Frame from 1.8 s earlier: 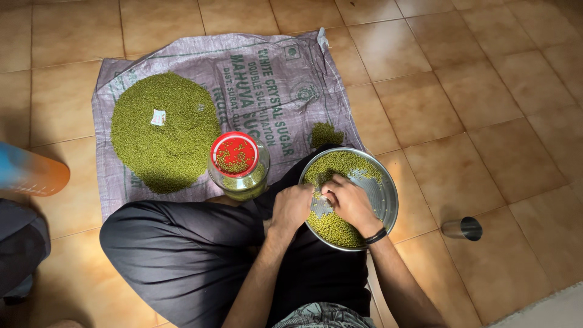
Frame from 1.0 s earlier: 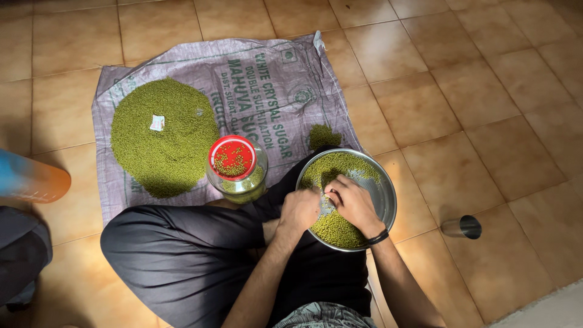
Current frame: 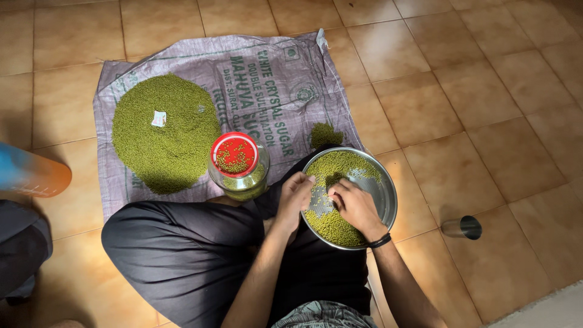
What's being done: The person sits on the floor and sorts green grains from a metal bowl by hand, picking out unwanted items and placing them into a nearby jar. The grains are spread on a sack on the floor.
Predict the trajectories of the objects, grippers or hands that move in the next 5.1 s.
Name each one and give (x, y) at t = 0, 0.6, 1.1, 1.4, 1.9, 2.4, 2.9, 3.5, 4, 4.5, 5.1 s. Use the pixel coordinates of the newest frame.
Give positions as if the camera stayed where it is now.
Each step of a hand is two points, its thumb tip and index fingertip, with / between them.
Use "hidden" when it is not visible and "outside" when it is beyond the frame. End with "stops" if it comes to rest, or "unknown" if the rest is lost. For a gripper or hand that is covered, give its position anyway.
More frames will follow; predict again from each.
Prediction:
small handful of green grains: hidden hidden hidden hidden (328, 223) (224, 149) (234, 142) (232, 157) stops
left hand: (311, 180)/(309, 187) (321, 202)/(324, 198) (321, 201)/(323, 198) (330, 190)/(332, 197) (329, 196)/(335, 213) (208, 126)/(222, 143) (216, 122)/(235, 121) (226, 154)/(238, 134) (300, 199)/(304, 188) (305, 197)/(305, 188) (310, 189)/(312, 182)
right hand: (332, 198)/(331, 195) (371, 184)/(368, 193) (374, 198)/(375, 197) (389, 190)/(390, 190) (344, 210)/(340, 205) (369, 196)/(369, 194) (358, 201)/(355, 195) (322, 206)/(304, 184) (331, 201)/(325, 187) (314, 202)/(315, 196) (332, 191)/(332, 189)

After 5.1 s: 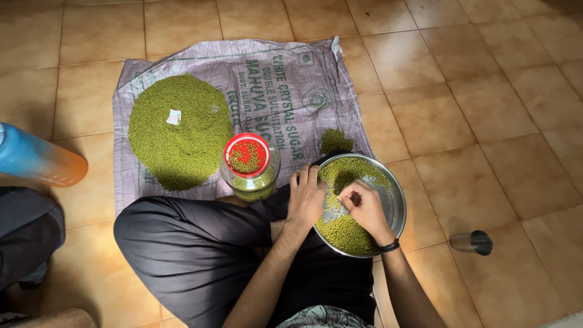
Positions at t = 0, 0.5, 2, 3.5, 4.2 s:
right hand: (342, 197)/(342, 195) (331, 192)/(330, 186) (348, 188)/(343, 186) (335, 192)/(334, 188) (352, 186)/(347, 189)

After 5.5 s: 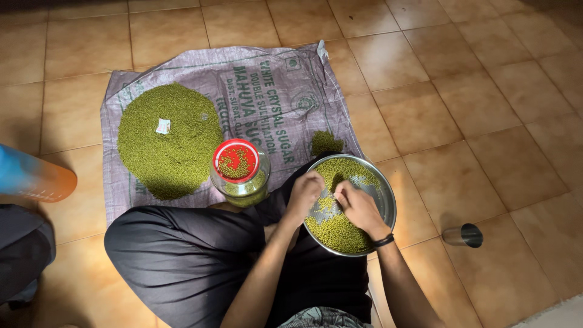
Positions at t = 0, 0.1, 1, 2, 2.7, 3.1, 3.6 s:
left hand: (321, 183)/(323, 187) (327, 192)/(325, 192) (333, 201)/(331, 198) (318, 202)/(322, 198) (315, 200)/(317, 199) (317, 204)/(321, 200) (303, 188)/(306, 191)
right hand: (336, 194)/(338, 193) (348, 191)/(347, 192) (346, 203)/(344, 200) (350, 199)/(345, 201) (336, 208)/(333, 204) (348, 195)/(343, 196) (333, 199)/(331, 196)

